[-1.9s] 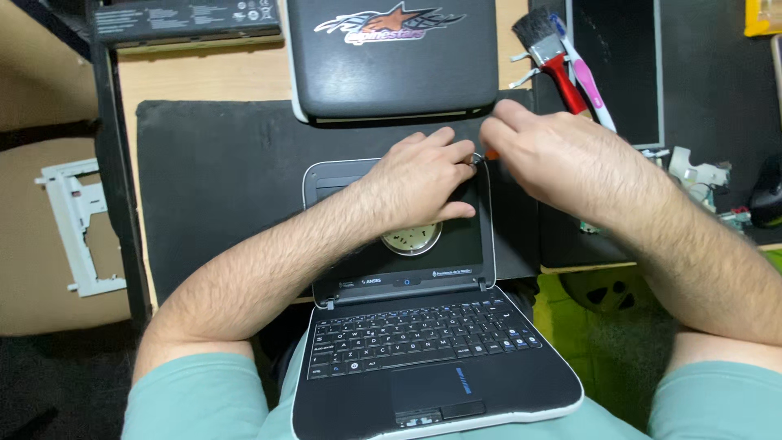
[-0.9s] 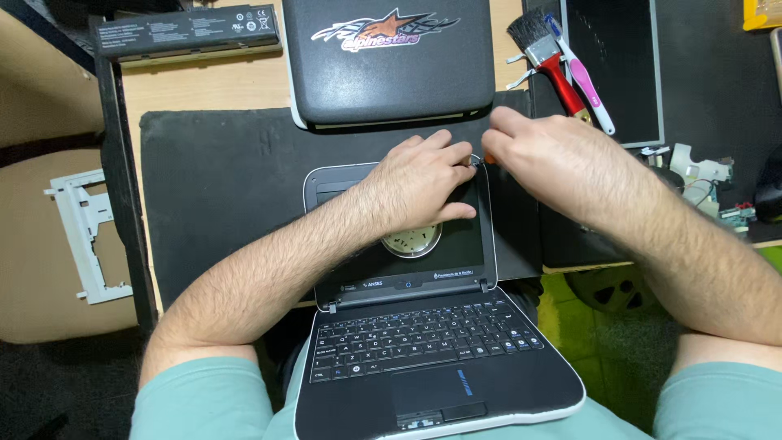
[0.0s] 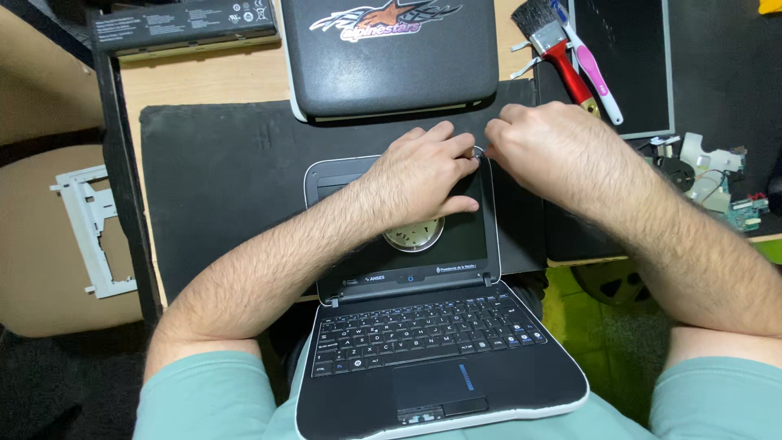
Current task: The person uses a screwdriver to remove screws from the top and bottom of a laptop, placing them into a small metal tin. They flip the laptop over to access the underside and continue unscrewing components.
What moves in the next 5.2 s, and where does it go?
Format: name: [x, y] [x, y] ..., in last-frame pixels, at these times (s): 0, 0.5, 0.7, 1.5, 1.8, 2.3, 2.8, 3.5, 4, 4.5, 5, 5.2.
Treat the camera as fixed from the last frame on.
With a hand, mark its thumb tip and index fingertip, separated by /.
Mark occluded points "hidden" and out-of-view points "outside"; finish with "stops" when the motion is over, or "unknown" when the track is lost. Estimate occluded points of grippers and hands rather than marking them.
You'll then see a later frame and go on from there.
red and orange screwdriver: hidden hidden [515, 168] [473, 212] [476, 212] [483, 213] [483, 215] [489, 211] [370, 259] [337, 290] stops
left hand: [475, 207]/[464, 170] [417, 165]/[466, 155] [397, 161]/[418, 154] [417, 223]/[413, 215] [418, 224]/[415, 214] [422, 226]/[419, 221] [423, 226]/[417, 219] [315, 251]/[317, 251] [302, 287]/[312, 289] [289, 294]/[309, 309] [292, 294]/[319, 308] [291, 294]/[323, 307]
right hand: [498, 145]/[505, 142] [492, 142]/[514, 142] [494, 177]/[502, 162] [455, 207]/[463, 209] [456, 209]/[463, 209] [468, 210]/[473, 207] [466, 212]/[472, 210] [479, 211]/[482, 206] [359, 271]/[363, 247] [332, 297]/[321, 287] stops

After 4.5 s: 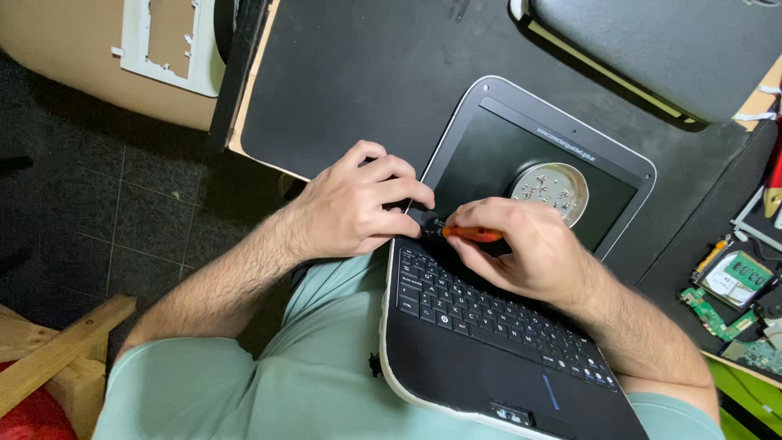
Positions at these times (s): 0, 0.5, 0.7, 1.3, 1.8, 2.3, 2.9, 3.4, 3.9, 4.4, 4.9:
red and orange screwdriver: [468, 232] [465, 231] [464, 232] [443, 238] [435, 235] hidden hidden hidden hidden hidden hidden
left hand: [407, 205]/[413, 230] [404, 205]/[417, 233] [403, 203]/[421, 233] [408, 211]/[421, 232] [420, 225]/[414, 231] [412, 223]/[421, 233] [405, 220]/[407, 226] [418, 223]/[413, 229] [403, 213]/[406, 227] stops
right hand: [453, 234]/[456, 220] [450, 233]/[454, 219] [447, 233]/[450, 218] [436, 252]/[477, 256] [458, 249]/[466, 260] [441, 240]/[463, 258] [444, 255]/[447, 261] [463, 244]/[455, 251] [465, 248]/[453, 249] [450, 248]/[449, 259] [437, 259]/[440, 251]

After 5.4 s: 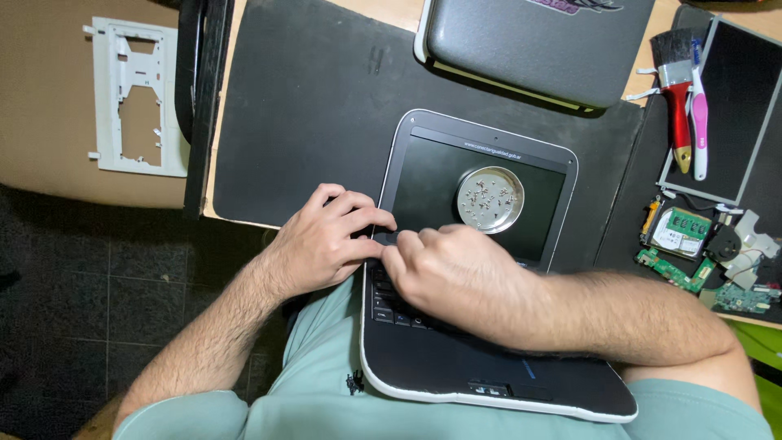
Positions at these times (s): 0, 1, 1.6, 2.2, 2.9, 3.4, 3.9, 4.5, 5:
small black and white laptop: [467, 277] [472, 276] [472, 276] [470, 280] [493, 322] [486, 255] [477, 224] stops
round metal tin of screws: [490, 199] [496, 202] [330, 100] stops
left hand: [370, 235]/[378, 253] [486, 240]/[517, 169] [343, 134]/[323, 59] [428, 219]/[394, 150] [398, 377]/[411, 248] [394, 242]/[397, 201] [414, 160]/[405, 156] [437, 167]/[423, 121] [464, 233]/[478, 171]
right hand: [412, 266]/[411, 262] [603, 182]/[611, 184] [610, 197]/[617, 205] [640, 263]/[595, 214] [601, 311]/[609, 278] [612, 286]/[578, 260] [591, 203]/[577, 201] [546, 223]/[579, 175] [504, 253]/[524, 190]

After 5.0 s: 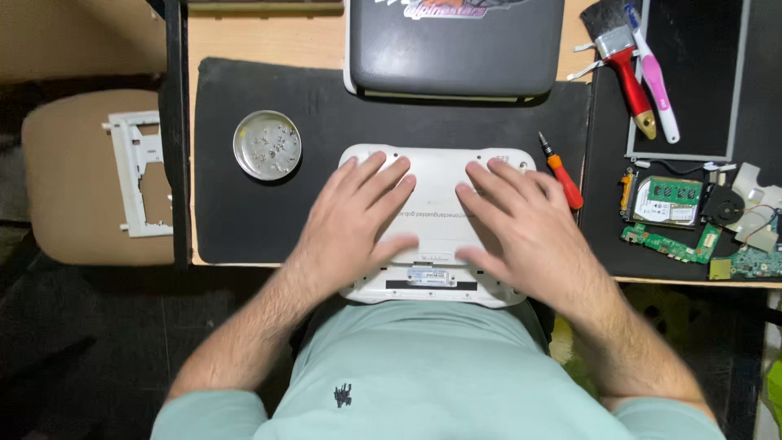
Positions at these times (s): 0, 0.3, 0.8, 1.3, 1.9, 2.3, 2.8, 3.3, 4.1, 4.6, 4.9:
small black and white laptop: [436, 224] [435, 221] [441, 183] stops
red and orange screwdriver: [562, 175] [562, 175] [552, 182] [571, 185] [546, 133] [513, 89] [490, 100] [509, 92] [449, 127] [443, 130] [440, 135]
round metal tin of screws: [266, 145] [266, 145] [266, 145] [280, 153] [441, 162] [441, 156] [440, 156] [374, 144] [325, 147] [298, 149] [298, 149]
left hand: [416, 241]/[411, 180] [409, 263]/[409, 209] [383, 200]/[367, 176] [312, 175]/[256, 118] [450, 222]/[455, 115] [448, 209]/[448, 150] [443, 206]/[436, 137] [381, 185]/[381, 113] [376, 178]/[355, 146] [395, 164]/[388, 162] [397, 166]/[390, 163]
right hand: [458, 253]/[461, 189] [468, 264]/[476, 217] [551, 197]/[561, 173] [582, 191]/[587, 183] [556, 151]/[561, 121] [521, 102]/[532, 88] [493, 119]/[509, 105] [525, 93]/[535, 89] [458, 146]/[477, 125] [451, 152]/[470, 130] [448, 159]/[468, 138]

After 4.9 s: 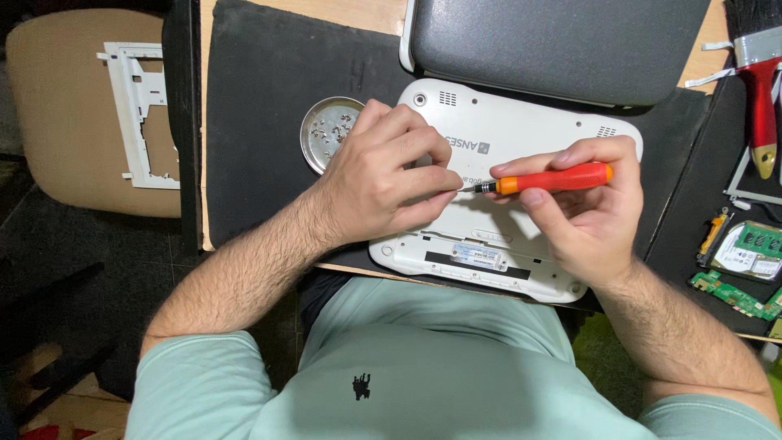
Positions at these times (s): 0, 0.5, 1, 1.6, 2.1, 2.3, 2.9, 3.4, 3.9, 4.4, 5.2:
red and orange screwdriver: [546, 181] [550, 186] [545, 191] [537, 194] [538, 194] [545, 200] [431, 253] [425, 252] [416, 272] [402, 259] [403, 259]
left hand: [462, 185]/[455, 182] [466, 191]/[443, 188] [466, 190]/[444, 187] [465, 188]/[443, 187] [466, 188]/[442, 187] [439, 191]/[421, 174] [401, 285]/[391, 269] [398, 282]/[396, 261] [399, 286]/[394, 258] [409, 281]/[393, 260] [406, 284]/[392, 260]
right hand: [529, 189]/[564, 168] [533, 195]/[570, 174] [525, 199]/[564, 179] [516, 203]/[555, 182] [513, 203]/[552, 183] [525, 207]/[563, 183] [417, 258]/[430, 235] [409, 255]/[421, 238] [402, 275]/[397, 264] [413, 253]/[453, 277] [417, 268]/[440, 268]

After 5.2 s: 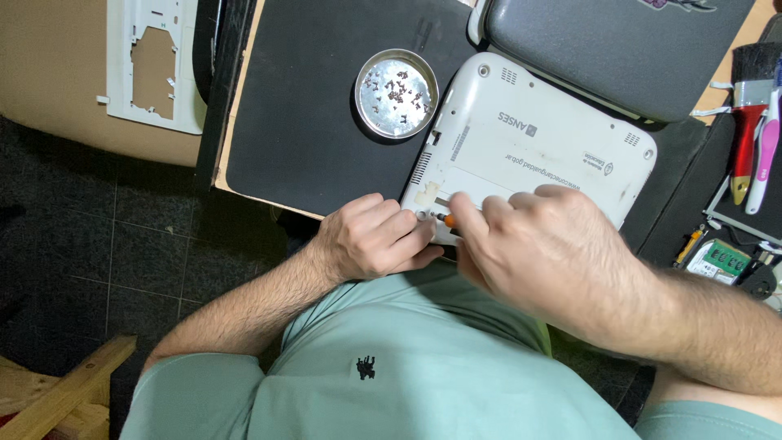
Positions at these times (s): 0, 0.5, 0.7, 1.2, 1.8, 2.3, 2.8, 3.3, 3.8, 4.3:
red and orange screwdriver: [451, 221] [443, 217] hidden hidden hidden hidden [504, 187] [497, 66] [481, 78] [472, 82]
left hand: [443, 249]/[431, 224] [444, 248]/[428, 223] [444, 248]/[431, 226] [444, 248]/[434, 221] [442, 239]/[416, 232] [442, 235]/[417, 232] [452, 250]/[426, 227] [417, 126]/[362, 80] [420, 134]/[393, 94] [420, 131]/[393, 90]
right hand: [462, 232]/[490, 232] [488, 218]/[488, 238] [478, 223]/[478, 242] [478, 217]/[482, 236] [474, 232]/[470, 251] [466, 227]/[468, 249] [468, 202]/[479, 189] [475, 63]/[487, 52] [455, 75]/[473, 68] [446, 82]/[464, 73]

